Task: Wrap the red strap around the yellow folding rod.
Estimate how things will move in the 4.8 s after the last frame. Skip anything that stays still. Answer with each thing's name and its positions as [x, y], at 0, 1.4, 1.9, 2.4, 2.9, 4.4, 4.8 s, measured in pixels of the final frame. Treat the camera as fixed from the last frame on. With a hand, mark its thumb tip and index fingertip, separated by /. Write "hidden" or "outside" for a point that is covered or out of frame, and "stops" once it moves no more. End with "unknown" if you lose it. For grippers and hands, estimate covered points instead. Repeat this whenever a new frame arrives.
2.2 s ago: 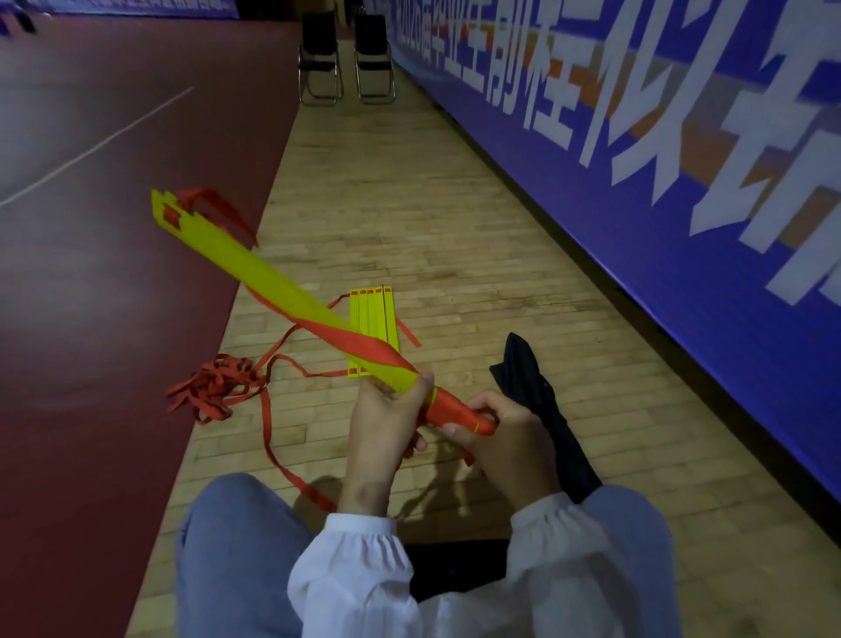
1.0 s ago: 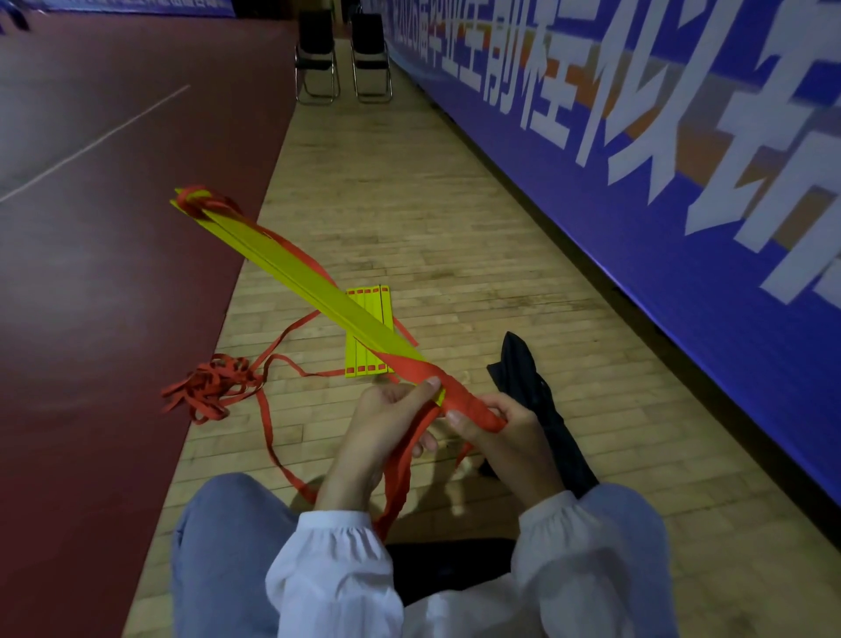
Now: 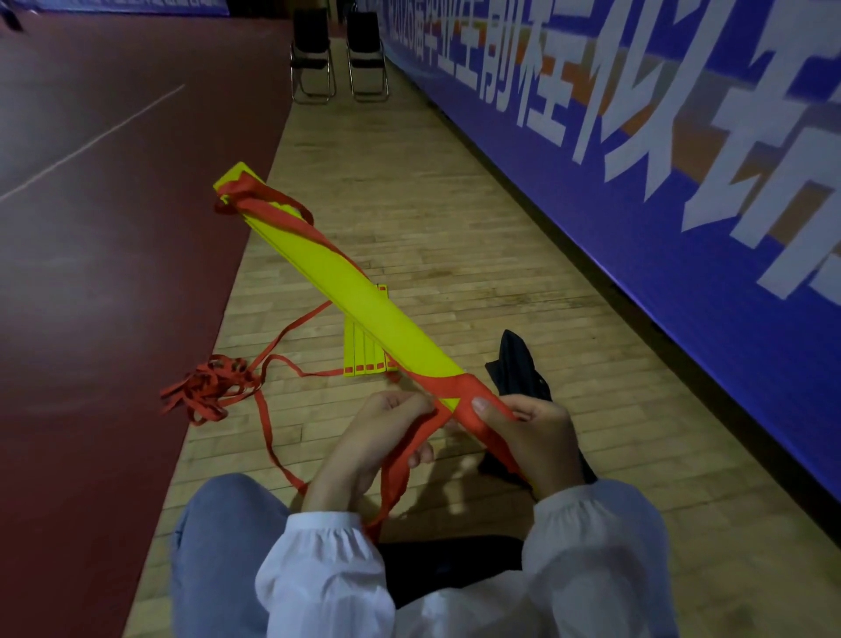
yellow folding rod (bundle of slats): [398, 341] [368, 346] [370, 347] [359, 360] [379, 345] [362, 361] [361, 351]
red strap: [444, 410] [425, 418] [431, 408] [427, 415] [440, 420] [425, 419] [426, 405]
left hand: [432, 402]/[453, 422] [431, 378]/[425, 404] [427, 371]/[442, 412] [414, 395]/[414, 422] [436, 399]/[440, 416] [435, 391]/[423, 403] [423, 358]/[433, 387]
right hand: [473, 402]/[477, 408] [455, 405]/[442, 451] [460, 411]/[462, 405] [438, 411]/[447, 411] [456, 413]/[457, 424] [449, 424]/[444, 447] [451, 415]/[453, 420]

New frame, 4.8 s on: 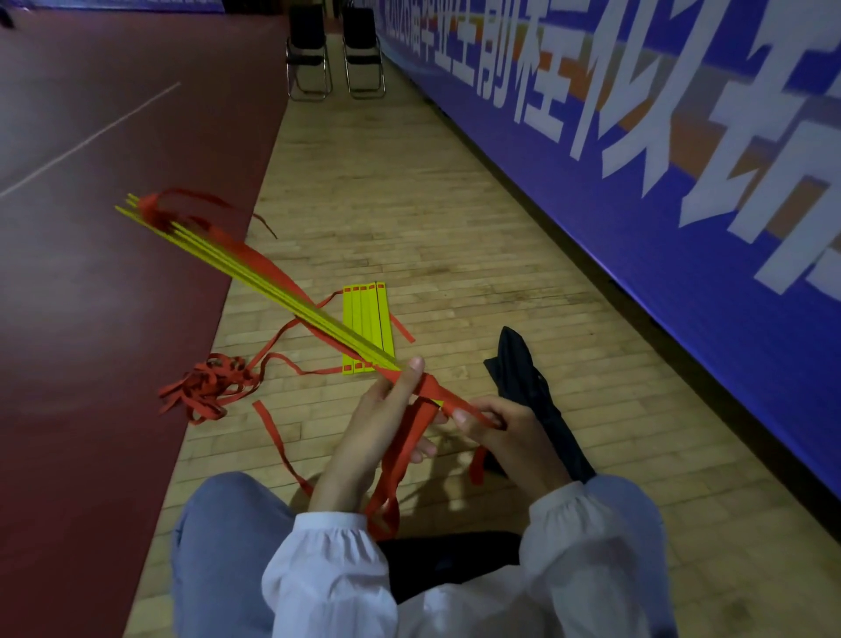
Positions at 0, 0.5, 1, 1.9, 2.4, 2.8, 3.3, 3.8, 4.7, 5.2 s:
yellow folding rod (bundle of slats): [359, 347] [373, 357] [376, 361] [408, 342] [384, 359] [374, 350] [385, 350] [392, 342] [393, 362] [416, 354]
red strap: [424, 401] [432, 400] [435, 410] [447, 405] [435, 411] [435, 416] [435, 418] [429, 405] [443, 427] [447, 411]
left hand: [422, 354]/[432, 383] [432, 364]/[444, 411] [426, 388]/[432, 422] [433, 371]/[454, 421] [428, 360]/[434, 419] [431, 370]/[432, 422] [444, 372]/[449, 421] [405, 352]/[449, 413] [439, 399]/[444, 440] [434, 373]/[448, 421]
right hand: [449, 411]/[452, 416] [442, 416]/[460, 395] [463, 400]/[462, 406] [465, 402]/[475, 393] [442, 412]/[458, 405] [446, 389]/[427, 416] [458, 399]/[445, 433] [453, 396]/[449, 402] [450, 415]/[449, 422] [466, 399]/[470, 395]

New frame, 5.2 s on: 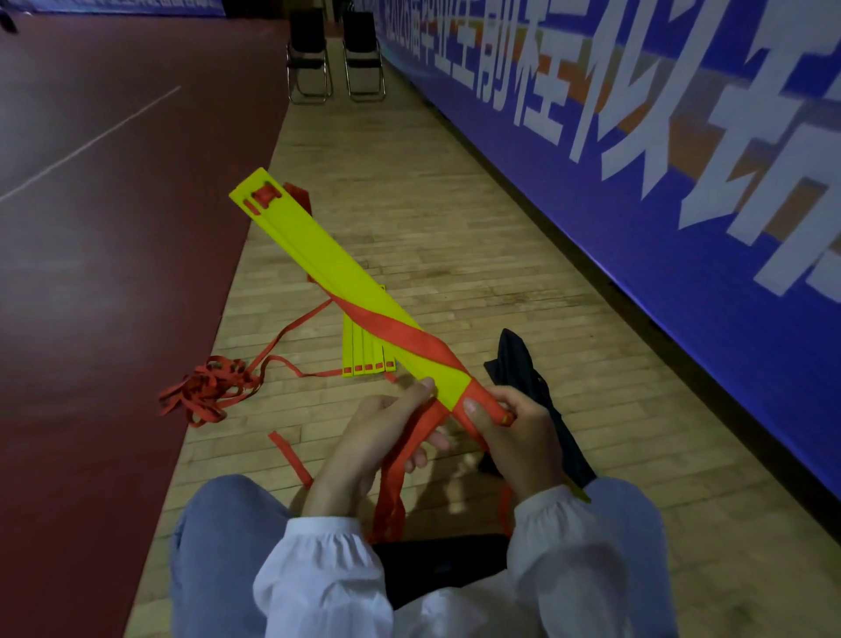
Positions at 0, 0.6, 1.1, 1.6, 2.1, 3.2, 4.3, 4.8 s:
yellow folding rod (bundle of slats): [415, 357] [393, 368] [375, 369] [393, 361] [399, 366] [408, 381] [393, 387] [400, 380]
left hand: [434, 376]/[447, 424] [434, 369]/[429, 433] [421, 384]/[425, 432] [439, 387]/[437, 426] [434, 390]/[440, 437] [439, 414]/[442, 434] [429, 390]/[423, 432] [443, 396]/[435, 432]
right hand: [465, 402]/[470, 398] [437, 418]/[455, 418] [441, 397]/[443, 413] [457, 395]/[441, 441] [452, 409]/[450, 421] [452, 416]/[458, 418] [440, 409]/[454, 426] [451, 412]/[435, 439]

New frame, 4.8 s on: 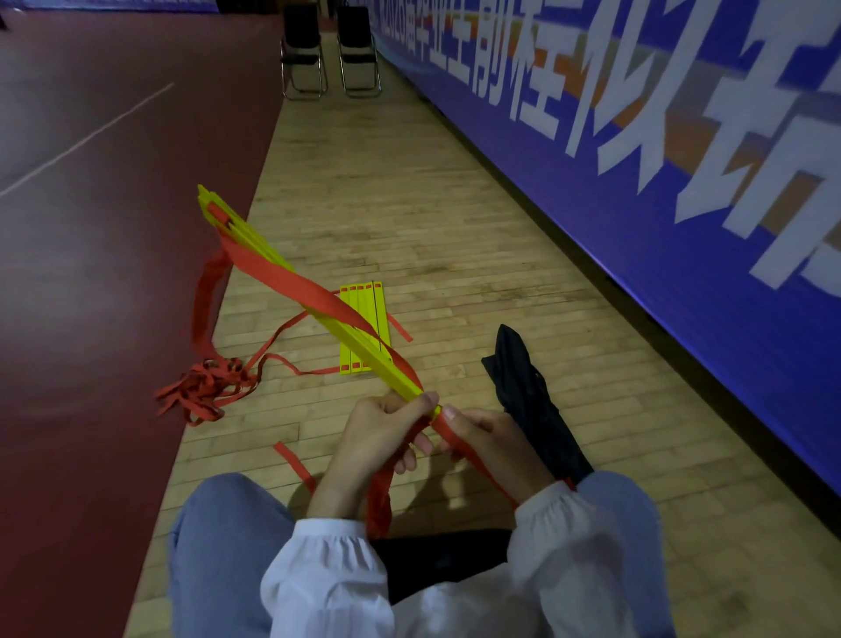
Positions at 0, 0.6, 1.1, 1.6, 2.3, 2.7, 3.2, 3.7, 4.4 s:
yellow folding rod (bundle of slats): [394, 376] [401, 370] [396, 375] [402, 369] [383, 377] [381, 376] [394, 369] [405, 376] [415, 392]
red strap: [432, 424] [432, 409] [439, 407] [446, 406] [432, 402] [424, 417] [423, 406] [433, 405] [440, 422]
left hand: [437, 392]/[431, 427] [427, 383]/[438, 424] [421, 387]/[425, 434] [434, 385]/[435, 434] [426, 371]/[430, 417] [433, 394]/[431, 430] [412, 360]/[442, 417] [426, 375]/[431, 421] [422, 404]/[426, 441]
right hand: [445, 408]/[430, 434] [443, 409]/[447, 395] [431, 414]/[445, 396] [447, 401]/[453, 396] [428, 409]/[444, 404] [428, 405]/[436, 451] [450, 397]/[434, 434] [438, 405]/[451, 400] [446, 414]/[444, 426]

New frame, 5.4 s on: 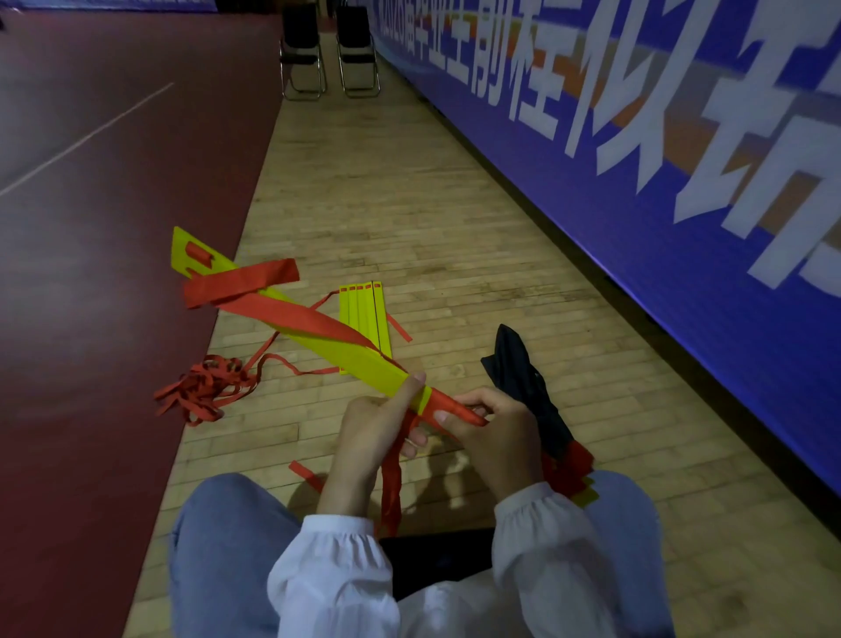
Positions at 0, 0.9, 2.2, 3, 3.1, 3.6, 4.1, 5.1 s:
yellow folding rod (bundle of slats): [405, 391] [408, 381] [423, 386] [404, 405] [412, 403] [416, 387] [413, 402] [432, 390]
red strap: [438, 410] [429, 411] [448, 410] [430, 426] [433, 426] [427, 411] [435, 416] [452, 416]
left hand: [422, 369]/[427, 417] [428, 373]/[434, 415] [437, 406]/[437, 425] [418, 392]/[423, 422] [424, 392]/[428, 424] [426, 380]/[434, 418] [418, 400]/[428, 430] [440, 398]/[446, 427]
right hand: [436, 417]/[447, 410] [442, 399]/[439, 422] [456, 410]/[466, 408] [441, 408]/[452, 433] [445, 406]/[446, 451] [453, 403]/[452, 436] [436, 422]/[449, 413] [461, 409]/[467, 398]

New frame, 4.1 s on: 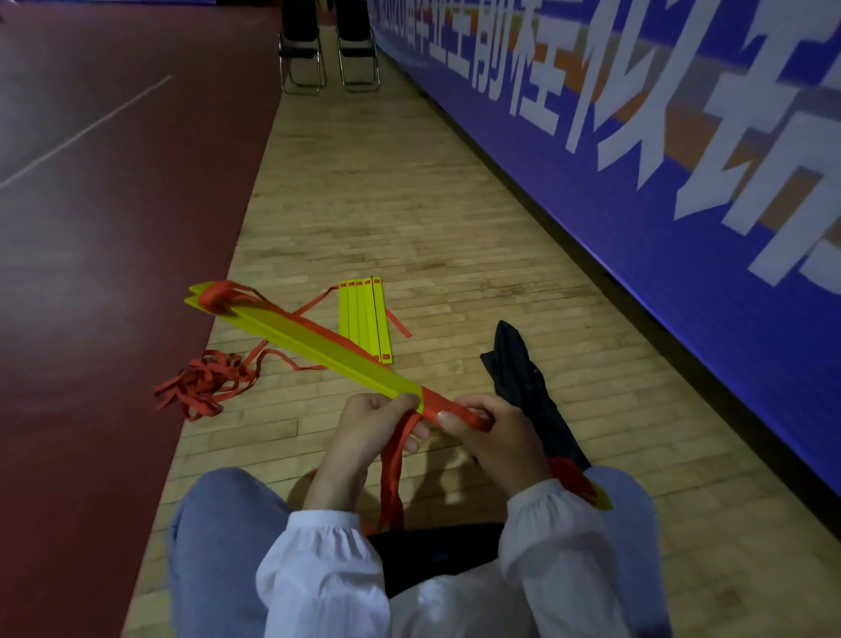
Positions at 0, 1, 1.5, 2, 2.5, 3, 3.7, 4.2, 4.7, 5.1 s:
yellow folding rod (bundle of slats): [411, 397] [431, 385] [415, 396] [413, 393] [420, 385] [416, 394] [431, 388] [426, 385] [413, 397] [418, 394]
red strap: [434, 410] [451, 411] [441, 410] [438, 419] [426, 401] [433, 404] [447, 403] [440, 402] [434, 417] [431, 411]
left hand: [416, 395]/[426, 425] [438, 393]/[445, 421] [426, 371]/[432, 413] [431, 382]/[433, 419] [424, 370]/[432, 413] [416, 388]/[426, 411] [430, 391]/[441, 414] [427, 368]/[438, 409] [421, 376]/[427, 411] [427, 378]/[437, 409]
right hand: [435, 416]/[448, 408] [460, 404]/[466, 393] [439, 415]/[452, 407] [452, 404]/[450, 442] [447, 397]/[446, 407] [432, 412]/[449, 401] [453, 401]/[461, 400] [451, 404]/[465, 397] [447, 397]/[456, 422] [449, 395]/[446, 439]

